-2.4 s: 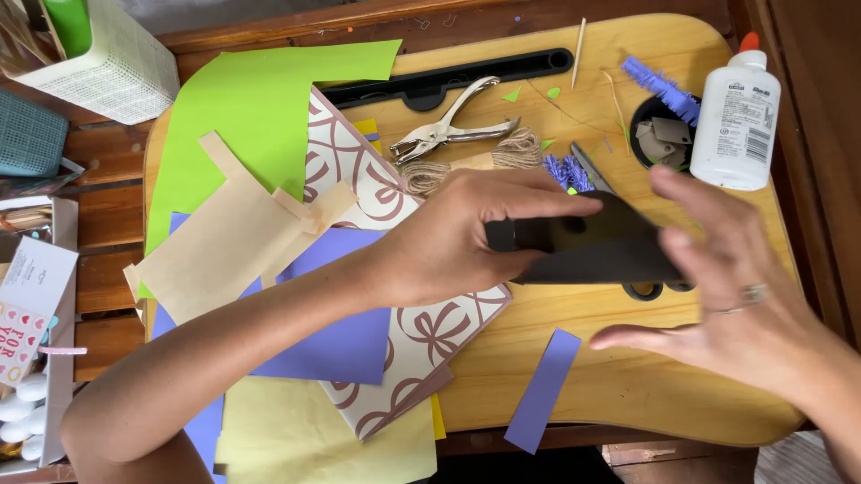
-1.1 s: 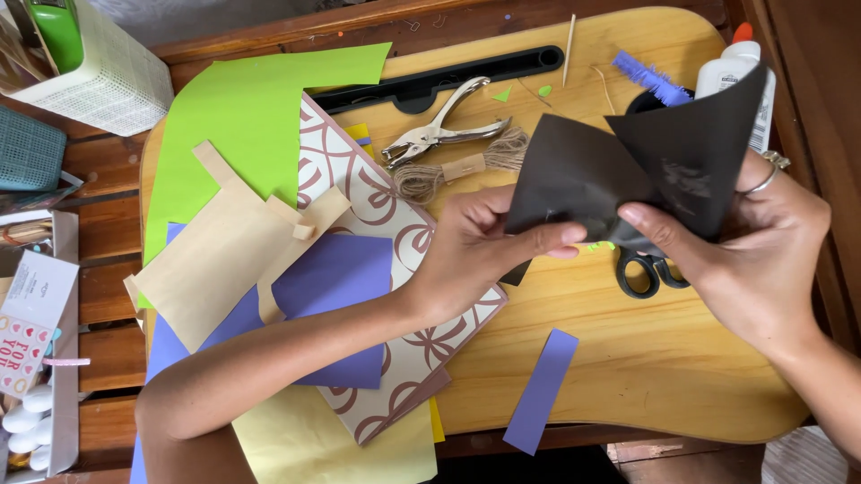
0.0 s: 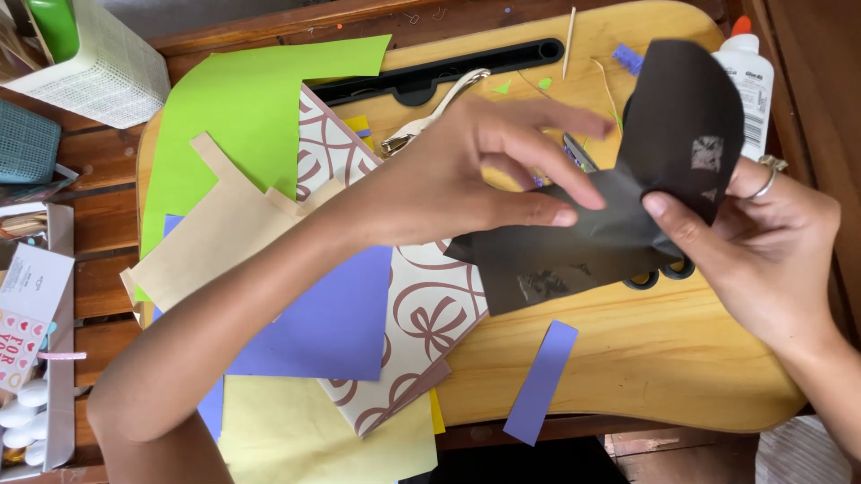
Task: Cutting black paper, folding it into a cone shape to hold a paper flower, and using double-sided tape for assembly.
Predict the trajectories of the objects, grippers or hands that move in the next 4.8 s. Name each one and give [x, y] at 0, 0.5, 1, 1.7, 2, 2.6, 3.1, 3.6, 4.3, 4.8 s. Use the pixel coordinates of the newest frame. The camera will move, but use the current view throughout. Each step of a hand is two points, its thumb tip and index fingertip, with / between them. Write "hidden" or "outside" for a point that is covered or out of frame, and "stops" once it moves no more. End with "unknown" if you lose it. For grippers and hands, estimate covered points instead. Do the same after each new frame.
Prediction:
large black paper sheet: [632, 202] [618, 211] [623, 144] [667, 155] [651, 151] [654, 144] [693, 144] [720, 136] [736, 138] [737, 256]
small black paper wrapper: hidden hidden hidden hidden hidden hidden hidden [576, 254] [580, 267] [609, 310]
black-handled scissors: [646, 273] [698, 267] [721, 264] [661, 337] [665, 332] [653, 327] [656, 321] [657, 323] [657, 307] [814, 365]
left hand: [570, 216]/[598, 204] [540, 231]/[619, 169] [529, 182]/[616, 86] [552, 219]/[667, 124] [566, 208]/[646, 120] [568, 209]/[645, 117] [596, 226]/[677, 146] [608, 249]/[686, 156] [604, 266]/[694, 148] [618, 298]/[742, 227]
right hand: [654, 205]/[669, 167] [664, 287]/[680, 257] [738, 301]/[716, 269] [674, 412]/[594, 314] [665, 399]/[596, 312] [647, 378]/[598, 309] [648, 380]/[596, 301] [641, 373]/[624, 336] [642, 350]/[645, 353] [816, 396]/[806, 353]

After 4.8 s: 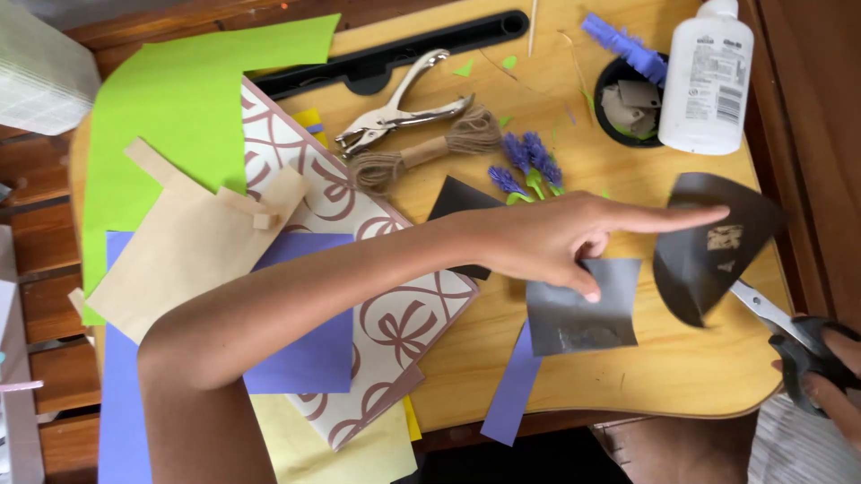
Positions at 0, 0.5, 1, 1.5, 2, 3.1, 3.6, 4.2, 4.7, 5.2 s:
large black paper sheet: [713, 245] [623, 231] stops
small black paper wrapper: [583, 307] [531, 304] [526, 274] [527, 282] [520, 283] [531, 278] [530, 286] [531, 282] [533, 279] [526, 274]
black-handled scissors: [794, 336] [750, 304] [619, 200] stops
left hand: [593, 291]/[718, 215] [540, 286]/[612, 194] [490, 276]/[498, 268] [488, 300]/[491, 296] [494, 299]/[490, 299] [509, 301]/[512, 295] [509, 306]/[519, 287] [513, 293]/[519, 294] [510, 275]/[517, 274] [501, 285]/[534, 278]
right hand: [794, 368]/[785, 325] [764, 344]/[775, 306] [578, 311]/[560, 287] [608, 296]/[568, 284] [554, 292]/[549, 282] [590, 309]/[543, 308] [581, 354]/[565, 302] [596, 351]/[571, 318] [586, 341]/[561, 316] [596, 338]/[558, 314]

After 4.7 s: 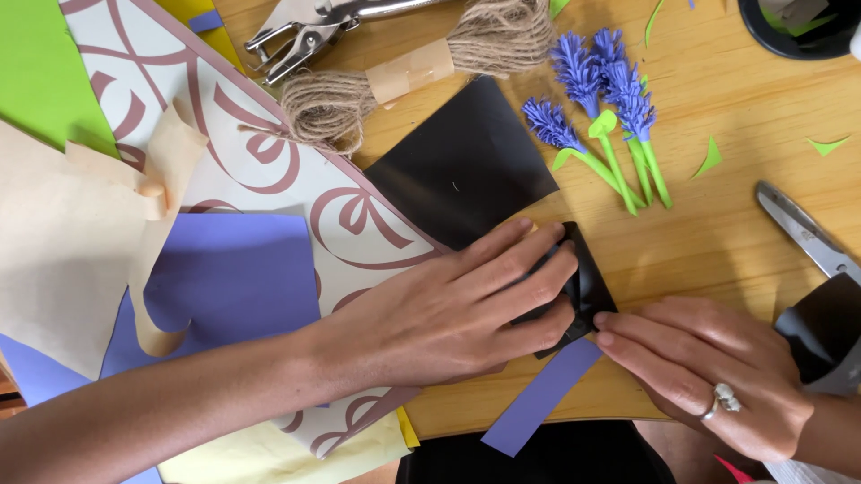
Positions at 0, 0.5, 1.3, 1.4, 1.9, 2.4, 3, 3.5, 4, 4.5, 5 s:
small black paper wrapper: [576, 286] [565, 277] [571, 287] [571, 288] [572, 287] [573, 288] [573, 289] [572, 289] [557, 279] [560, 274] [573, 269]
left hand: [548, 303]/[558, 296] [530, 306]/[581, 299] [537, 305]/[585, 277] [535, 306]/[582, 276] [535, 305]/[586, 275] [535, 306]/[593, 274] [535, 315]/[587, 268] [540, 313]/[585, 267] [525, 344]/[518, 315] [537, 336]/[534, 312] [579, 296]/[548, 306]
right hand: [637, 364]/[607, 333] [657, 374]/[605, 332] [634, 384]/[596, 340] [636, 383]/[594, 341] [622, 372]/[593, 342] [633, 383]/[597, 341] [617, 416]/[582, 352] [630, 395]/[584, 335] [643, 366]/[606, 330] [622, 354]/[585, 295] [616, 345]/[581, 308]

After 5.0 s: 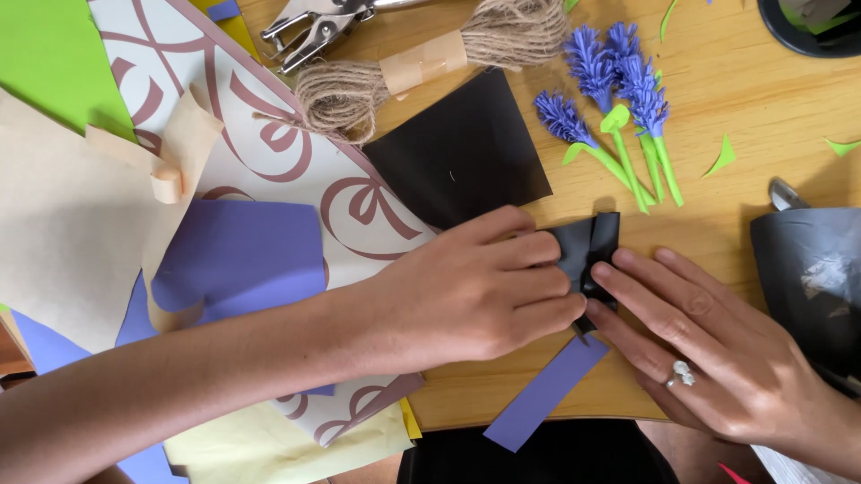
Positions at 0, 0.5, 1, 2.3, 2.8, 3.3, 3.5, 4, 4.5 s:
left hand: [586, 292]/[555, 302] [597, 309]/[548, 319] [588, 314]/[545, 317] [506, 337]/[564, 301] [507, 342]/[573, 302] [504, 335]/[572, 298] [507, 337]/[576, 308] [500, 337]/[577, 309] [512, 338]/[565, 313]
right hand: [623, 344]/[588, 306] [622, 346]/[612, 317] [640, 375]/[590, 321] [683, 369]/[606, 312] [665, 360]/[603, 308] [676, 353]/[606, 305] [676, 354]/[606, 306] [645, 337]/[588, 283] [671, 341]/[605, 275]

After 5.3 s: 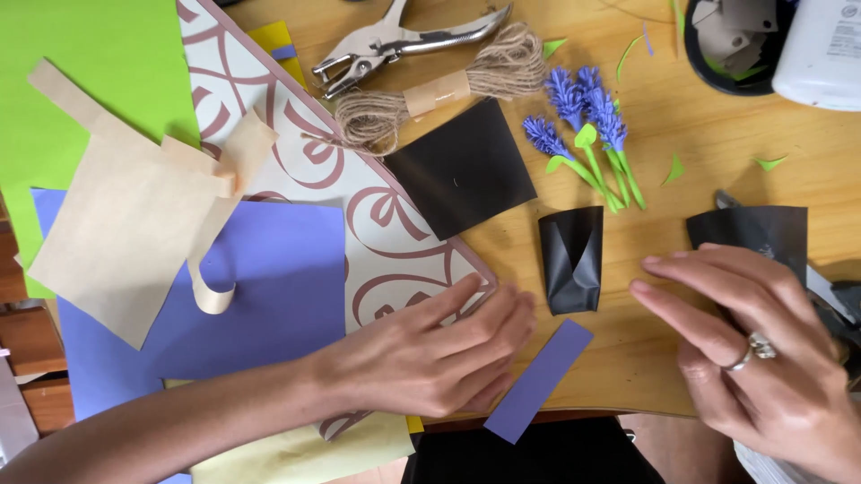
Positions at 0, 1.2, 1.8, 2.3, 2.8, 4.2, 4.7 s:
small black paper wrapper: [572, 259] [560, 240] [529, 230] [462, 161] [540, 148] [534, 146] [539, 151]
purple paper flower: [615, 142] [615, 142] [615, 142] [594, 140] [557, 139] [538, 114] [509, 113]
left hand: [525, 369]/[532, 316] [551, 289]/[577, 274] [519, 263]/[553, 233] [466, 199]/[497, 170] [541, 212]/[569, 172] [544, 215]/[574, 178] [542, 204]/[556, 119]
right hand: [700, 325]/[643, 286] [550, 288]/[523, 156] [621, 185]/[606, 81] [616, 186]/[616, 178] [560, 199]/[566, 174] [543, 182]/[566, 160] [629, 121]/[643, 86]

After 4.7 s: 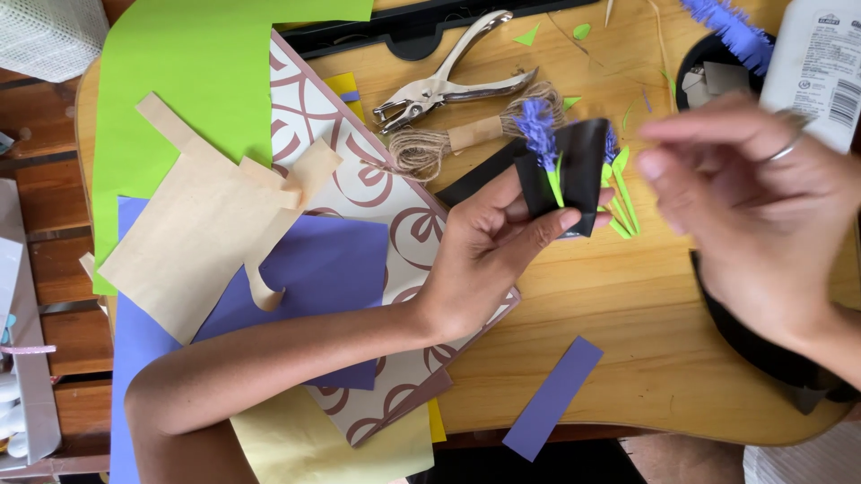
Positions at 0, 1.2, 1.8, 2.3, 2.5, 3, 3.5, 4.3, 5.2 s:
small black paper wrapper: [568, 179] [582, 210] [585, 218] [581, 217] [577, 212] [578, 215] [577, 215] [585, 222] [590, 250]
purple paper flower: [545, 148] [580, 174] [591, 183] [590, 179] [582, 177] [589, 175] [588, 175] [594, 182] [596, 229]
left hand: [572, 219]/[582, 154] [577, 236]/[603, 214] [584, 247]/[609, 219] [580, 240]/[600, 225] [575, 234]/[594, 225] [578, 239]/[598, 224] [577, 238]/[597, 227] [581, 241]/[601, 233] [587, 265]/[613, 254]
right hand: [641, 157]/[651, 131] [659, 141]/[609, 119] [619, 209]/[617, 184] [609, 205]/[609, 190] [599, 242]/[597, 192] [615, 193]/[611, 179] [618, 192]/[613, 183] [621, 210]/[636, 71] [579, 210]/[579, 212]

